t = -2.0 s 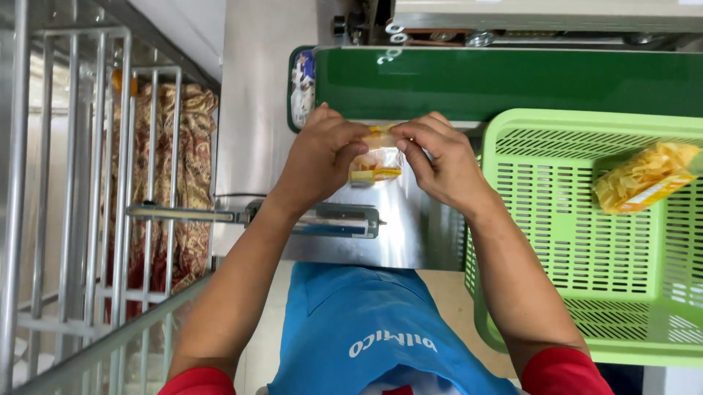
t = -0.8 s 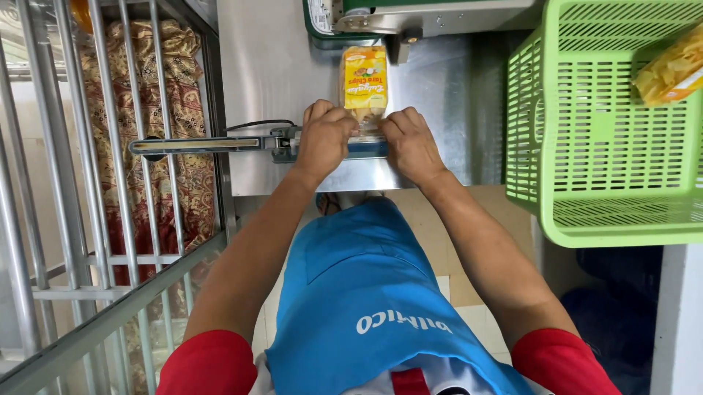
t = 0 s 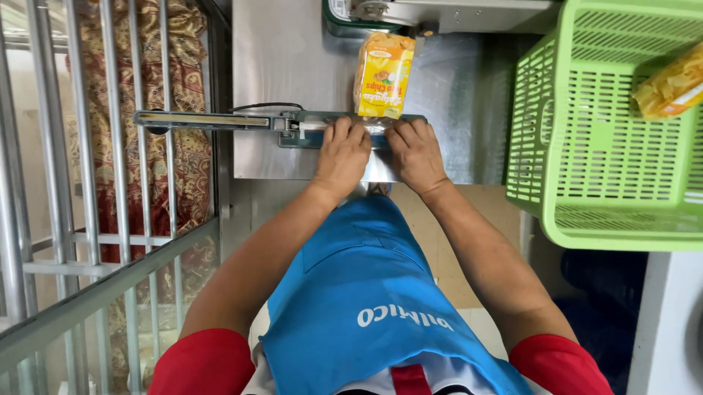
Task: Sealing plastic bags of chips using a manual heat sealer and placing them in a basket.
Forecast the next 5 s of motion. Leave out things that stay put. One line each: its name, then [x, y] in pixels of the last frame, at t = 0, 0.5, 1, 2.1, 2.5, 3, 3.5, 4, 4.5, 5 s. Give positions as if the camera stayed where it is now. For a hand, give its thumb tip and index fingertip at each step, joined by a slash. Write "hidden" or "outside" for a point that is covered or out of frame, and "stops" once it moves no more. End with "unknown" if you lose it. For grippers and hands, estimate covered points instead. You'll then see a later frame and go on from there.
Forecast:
yellow bag of chips: [383, 79] [381, 77] [381, 76] [379, 74] [378, 60] [380, 72] stops
heat sealer lever arm: [205, 120] [205, 120] [205, 120] [202, 109] [334, 110] [360, 123] stops
left hand: [365, 143]/[367, 138] [369, 155]/[372, 132] [372, 163]/[376, 133] [376, 169]/[372, 142] [373, 172]/[382, 134] [373, 176]/[382, 136] [375, 174]/[383, 136] [376, 174]/[382, 138] [376, 168]/[381, 135] [374, 167]/[381, 135]
right hand: [392, 142]/[387, 134] [390, 142]/[387, 134] [396, 146]/[389, 135] [277, 135]/[264, 107] [482, 89]/[385, 74] [398, 94]/[409, 100] [397, 93]/[409, 103] [400, 92]/[403, 102] [404, 89]/[404, 101] [406, 86]/[406, 99]

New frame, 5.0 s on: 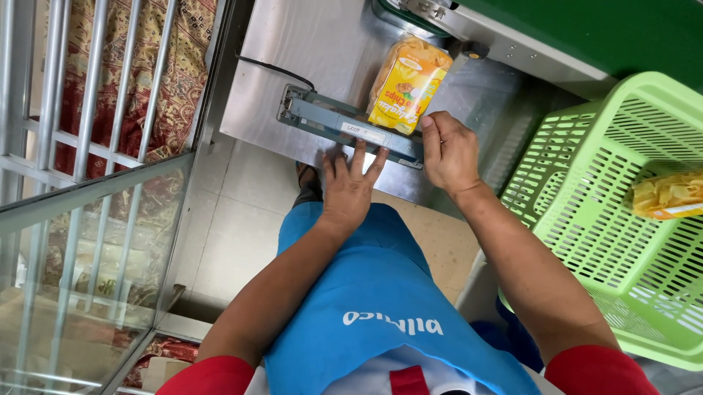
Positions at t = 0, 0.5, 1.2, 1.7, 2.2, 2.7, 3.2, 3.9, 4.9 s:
yellow bag of chips: [409, 84] [409, 83] [426, 56] [413, 86] [405, 87] [411, 92] [411, 92] [409, 64] hidden
heat sealer lever arm: [366, 131] [368, 130] [299, 150] [198, 76] [203, 80] stops
left hand: [367, 175]/[385, 149] [364, 175]/[385, 149] [357, 183]/[385, 146] [363, 177]/[366, 149] [357, 159]/[368, 136] [435, 112]/[398, 63] [433, 111]/[414, 78] [414, 100]/[399, 34] unknown
right hand: [428, 117]/[423, 128] [432, 117]/[425, 130] [404, 165]/[353, 89] [220, 113]/[209, 67] [386, 154]/[386, 146] [402, 157]/[398, 151] [402, 152]/[397, 144] [422, 151]/[441, 125] [381, 185]/[382, 169]

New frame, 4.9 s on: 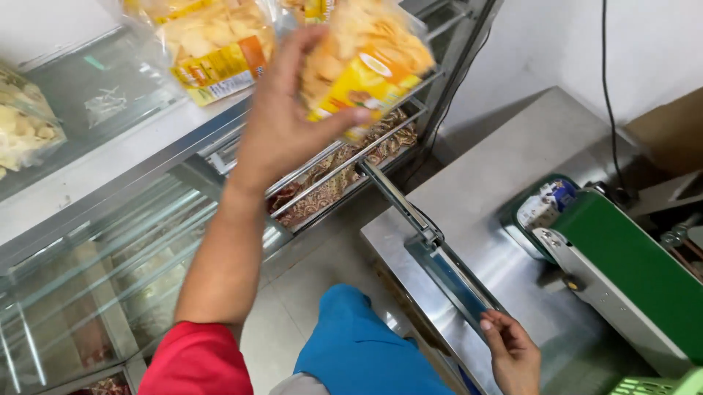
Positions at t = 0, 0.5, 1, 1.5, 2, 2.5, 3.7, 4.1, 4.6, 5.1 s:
yellow bag of chips: outside outside outside outside outside outside [680, 259] [674, 262] [682, 255] [696, 254]
right hand: [485, 323]/[487, 313] [466, 301]/[465, 294] [547, 378]/[561, 365] outside outside outside [613, 272]/outside [625, 270]/outside [657, 275]/outside [688, 280]/outside

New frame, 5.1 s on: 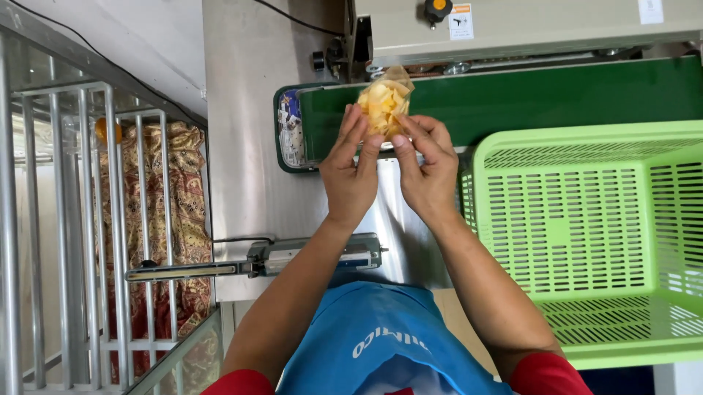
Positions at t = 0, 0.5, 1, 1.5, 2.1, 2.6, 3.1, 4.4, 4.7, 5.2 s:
yellow bag of chips: [384, 108] [384, 118] [390, 132] [388, 142] [391, 142] [390, 141] [392, 146] [355, 232] [328, 219] [333, 217]
left hand: [382, 141]/[366, 119] [383, 143]/[371, 139] [393, 149]/[383, 141] [396, 137]/[387, 126] [394, 130]/[386, 121] [382, 124]/[383, 119] [380, 126]/[380, 121] [344, 195]/[347, 194] [321, 227]/[321, 228] [322, 253]/[324, 258]
right hand: [397, 139]/[403, 116] [399, 141]/[405, 137] [398, 145]/[403, 136] [397, 136]/[400, 127] [406, 132]/[420, 101] [415, 119]/[411, 116] [419, 122]/[413, 121] [374, 197]/[368, 202] [348, 227]/[345, 231] [350, 258]/[344, 260]

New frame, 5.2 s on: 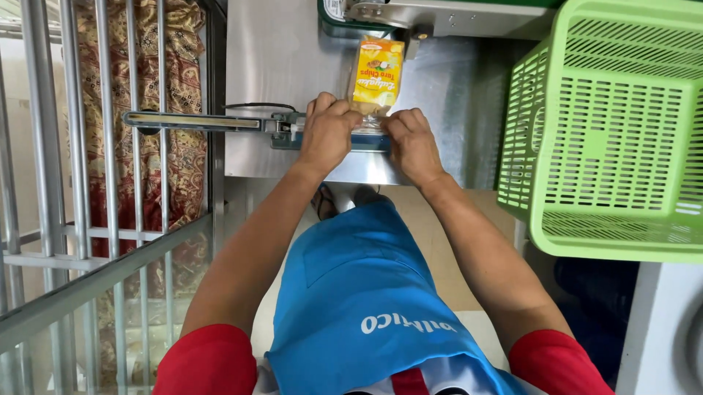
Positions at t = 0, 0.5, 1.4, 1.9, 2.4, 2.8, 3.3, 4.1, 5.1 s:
heat sealer lever arm: [194, 121] [194, 121] [194, 121] [189, 119] [328, 111] [346, 123] stops
left hand: [358, 120]/[358, 128] [359, 140]/[360, 138] [359, 160]/[365, 142] [360, 160]/[363, 142] [360, 167]/[369, 137] stops
right hand: [390, 127]/[382, 130] [389, 135]/[381, 134] [362, 134]/[354, 126] [211, 135]/[203, 112] [435, 87]/[409, 80] [383, 87]/[409, 104] [389, 86]/[408, 107] [398, 82]/[409, 109] [404, 82]/[411, 109]

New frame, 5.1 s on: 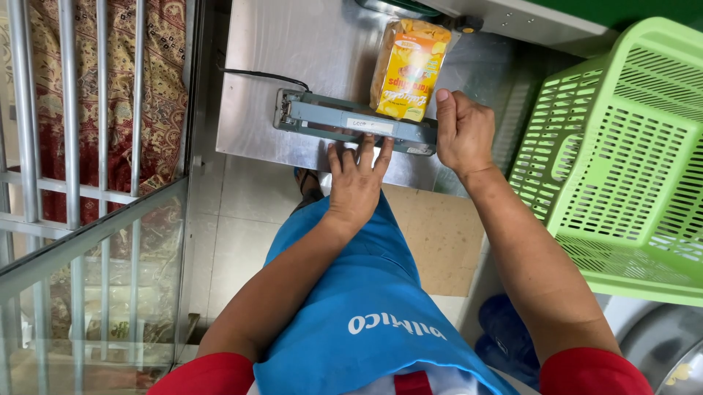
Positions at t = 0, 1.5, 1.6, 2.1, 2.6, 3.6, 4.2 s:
heat sealer lever arm: [370, 124] [193, 92] stops
left hand: [375, 169]/[391, 140] [375, 163]/[371, 134] [380, 163]/[374, 135] [373, 169]/[390, 139] [361, 180]/[376, 144] [396, 102]/[367, 65] [418, 96]/[374, 51]
right hand: [445, 92]/[444, 121] [217, 132]/[201, 89] [244, 136]/[225, 101] [410, 148]/[411, 139] [412, 142]/[411, 138] [417, 141]/[410, 132] [420, 140]/[411, 130]

